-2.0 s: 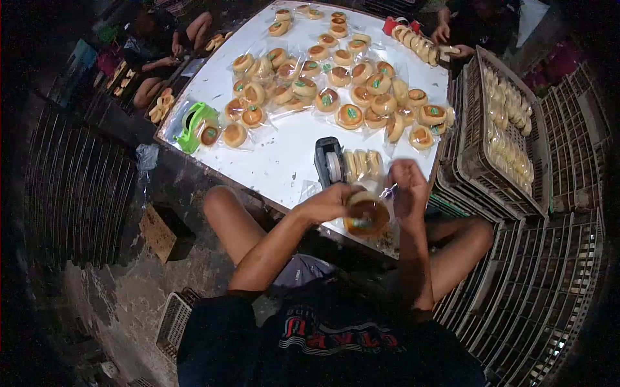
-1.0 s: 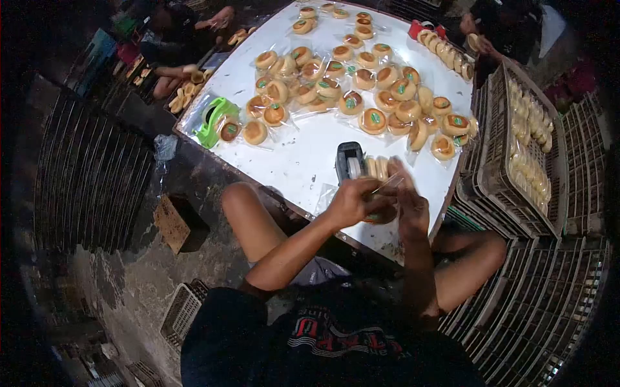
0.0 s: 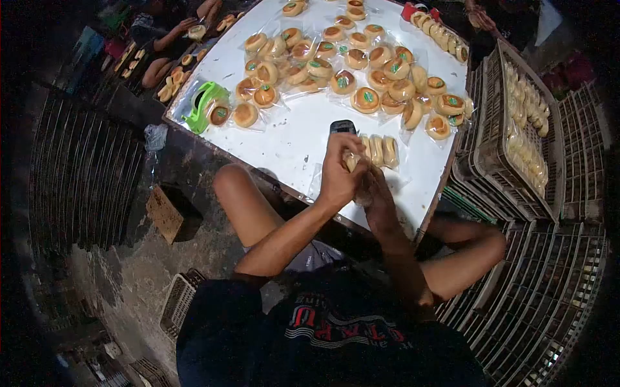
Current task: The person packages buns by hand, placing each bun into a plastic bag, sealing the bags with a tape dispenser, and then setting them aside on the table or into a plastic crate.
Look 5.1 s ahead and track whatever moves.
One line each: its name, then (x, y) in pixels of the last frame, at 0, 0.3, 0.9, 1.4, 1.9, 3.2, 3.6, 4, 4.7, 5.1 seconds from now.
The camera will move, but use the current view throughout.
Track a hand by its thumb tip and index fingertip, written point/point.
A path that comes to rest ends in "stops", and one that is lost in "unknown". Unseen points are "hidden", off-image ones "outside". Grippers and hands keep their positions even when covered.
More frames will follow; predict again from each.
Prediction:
bagged bun with green label: (356, 169) (358, 163) (348, 155) (370, 179) (405, 157) (401, 147) stops
bagged bun with green label: (413, 114) (413, 114) (413, 114) (413, 114) (417, 116) (371, 150) (381, 183) (369, 193) (367, 183) (370, 190)
left hand: (363, 154)/(358, 147) (351, 148)/(356, 144) (352, 166)/(356, 144) (365, 155)/(375, 158) (426, 135)/(407, 116) (346, 141)/(358, 132) (334, 154)/(333, 111) (369, 191)/(372, 171) (374, 152)/(377, 142) (387, 174)/(380, 172)
right hand: (369, 176)/(368, 164) (370, 158)/(370, 155) (374, 181)/(377, 186) (377, 182)/(390, 155) (397, 159)/(411, 147) (402, 156)/(392, 146) (393, 177)/(394, 182) (410, 155)/(397, 151) (382, 167)/(385, 155) (402, 162)/(404, 151)

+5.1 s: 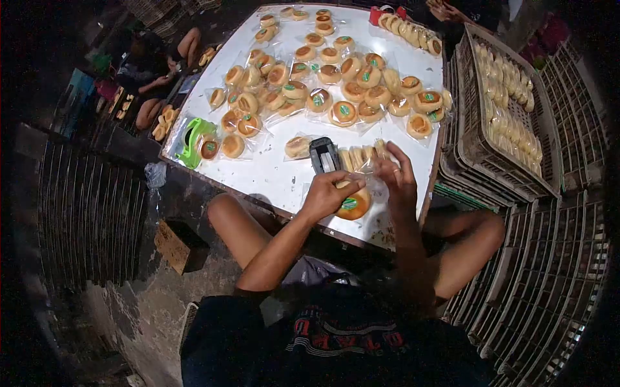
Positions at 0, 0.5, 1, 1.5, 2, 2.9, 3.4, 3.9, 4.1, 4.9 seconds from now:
bagged bun with green label: (352, 201) (355, 208) (337, 170) (311, 166) (348, 185) (396, 155) stops
bagged golden bun: (297, 147) (297, 147) (297, 147) (297, 147) (297, 147) (304, 120) (352, 198) (341, 196) (336, 192) (346, 201)
left hand: (361, 184)/(357, 183) (351, 178)/(353, 178) (324, 168)/(324, 160) (306, 161)/(310, 152) (347, 198)/(353, 176) (303, 119)/(297, 118) (356, 196)/(360, 178) (346, 194)/(346, 176) (325, 168)/(333, 164) (347, 187)/(351, 177)
right hand: (376, 169)/(377, 159) (361, 179)/(368, 183) (340, 173)/(342, 165) (344, 204)/(349, 204) (352, 189)/(361, 179) (375, 161)/(391, 141) (359, 173)/(372, 159) (349, 164)/(353, 158) (352, 166)/(353, 172) (364, 163)/(366, 145)

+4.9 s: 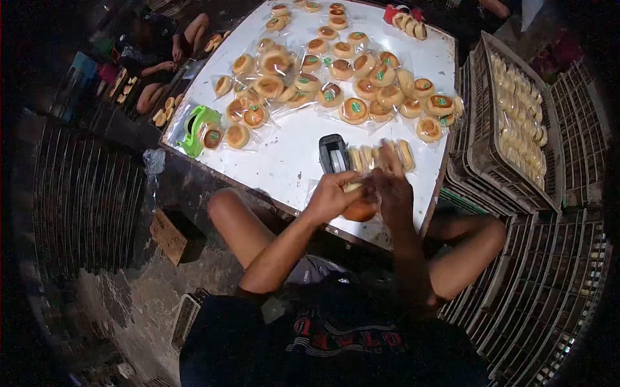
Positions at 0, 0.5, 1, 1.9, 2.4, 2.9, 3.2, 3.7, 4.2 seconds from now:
bagged golden bun: (359, 203) (357, 204) (337, 189) (331, 170) (358, 199) (419, 155) hidden hidden hidden
bagged bun with green label: (428, 129) (428, 129) (428, 129) (428, 129) (428, 129) (428, 129) (429, 126) (359, 167) (352, 197)
left hand: (361, 189)/(365, 179) (363, 177)/(365, 181) (345, 176)/(335, 173) (335, 173)/(335, 154) (359, 189)/(367, 182) (353, 156)/(362, 162) (353, 151)/(361, 157) (356, 174)/(359, 159) (349, 190)/(354, 177)
right hand: (382, 167)/(383, 148) (371, 183)/(374, 182) (355, 187)/(350, 183) (362, 198)/(368, 197) (364, 202)/(372, 180) (416, 150)/(429, 144) (421, 131)/(437, 120) (379, 139)/(376, 129) (367, 160)/(369, 167)

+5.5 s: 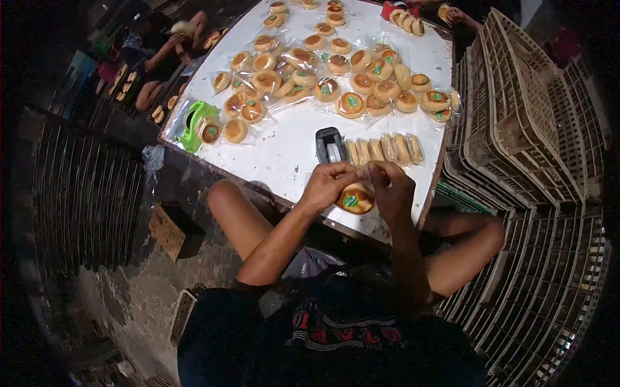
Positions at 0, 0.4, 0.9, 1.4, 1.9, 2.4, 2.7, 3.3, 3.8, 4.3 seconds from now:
bagged bun with green label: (356, 197) (347, 191) (336, 167) (328, 164) (353, 190) (423, 146) stops
bagged bun with green label: (351, 104) (351, 104) (351, 104) (351, 104) (351, 104) (351, 104) (352, 103) (360, 167) (333, 179) (339, 189)
left hand: (360, 173)/(362, 173) (343, 164)/(342, 168) (322, 155)/(327, 146) (323, 161)/(326, 144) (350, 172)/(362, 171) (372, 122)/(359, 115) (363, 118)/(337, 97) (354, 141)/(358, 140) (322, 143)/(337, 144) (344, 173)/(343, 164)
right hand: (371, 172)/(374, 167) (355, 173)/(355, 177) (348, 168)/(348, 169) (366, 194)/(371, 194) (357, 192)/(363, 170) (424, 144)/(437, 137) (416, 143)/(435, 136) (374, 152)/(374, 147) (358, 154)/(370, 138) (359, 157)/(358, 150)

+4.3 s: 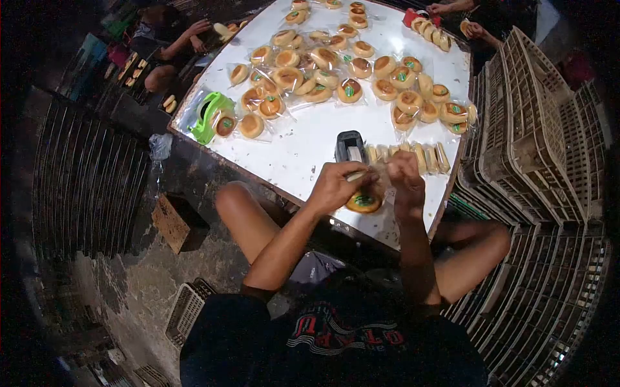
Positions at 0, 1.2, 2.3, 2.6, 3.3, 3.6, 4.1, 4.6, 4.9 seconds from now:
bagged bun with green label: (408, 155) (408, 155) (408, 155) (408, 155) (418, 155) (492, 96) hidden hidden hidden
bagged bun with green label: (419, 158) (419, 158) (419, 158) (419, 158) (430, 156) (512, 112) hidden hidden hidden
bagged golden bun: (431, 158) (431, 158) (431, 158) (431, 158) (442, 158) (534, 126) hidden hidden hidden
bagged bun with green label: (442, 158) (442, 158) (442, 158) (442, 158) (450, 158) (545, 132) hidden hidden hidden
bagged bun with green label: (364, 195) (366, 170) (378, 195) (469, 140) (460, 159) (557, 137) hidden hidden hidden
left hand: (370, 179)/(369, 170) (360, 157)/(365, 152) (372, 168)/(386, 177) (372, 151)/(381, 160) (432, 130)/(428, 146) (525, 111)/(510, 95) (578, 128)/(560, 126) (256, 68)/(261, 75) (230, 62)/(222, 77)
right hand: (389, 165)/(386, 158) (378, 161)/(374, 167) (386, 199)/(391, 172) (459, 144)/(469, 139) (446, 159)/(466, 149) (522, 141)/(558, 132) (566, 151)/(568, 149) (570, 158)/(574, 150) (570, 165)/(574, 158)

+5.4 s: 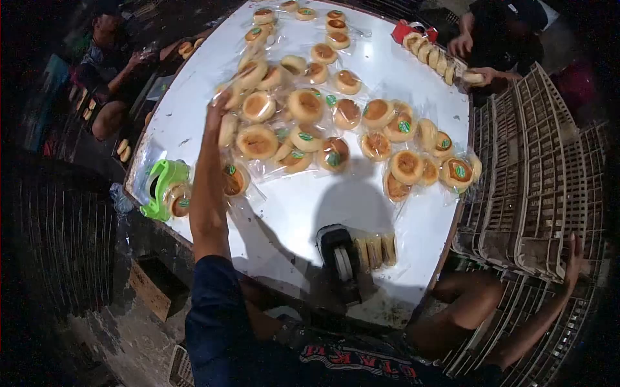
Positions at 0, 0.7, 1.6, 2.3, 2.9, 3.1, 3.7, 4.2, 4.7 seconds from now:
pile of bagged buns: (281, 114) (373, 143) (363, 139) stops
bagged bun with green label: hidden hidden (431, 301) (391, 339) (375, 334) (377, 334) (384, 333) (369, 325) (338, 308)
left hand: (225, 94)/(231, 91) (348, 153)/(343, 129) (423, 325)/(417, 278) (398, 345)/(397, 326) (377, 316)/(387, 305) (382, 319)/(380, 303) (397, 322)/(391, 318) (380, 314)/(375, 311) (338, 309)/(342, 288)
right hand: (570, 244)/(574, 236) (571, 238)/(577, 231) (434, 307)/(438, 284) (454, 328)/(442, 311) (400, 324)/(413, 308) (390, 321)/(386, 306) (408, 308)/(410, 302) (383, 316)/(381, 307) (357, 295)/(355, 289)

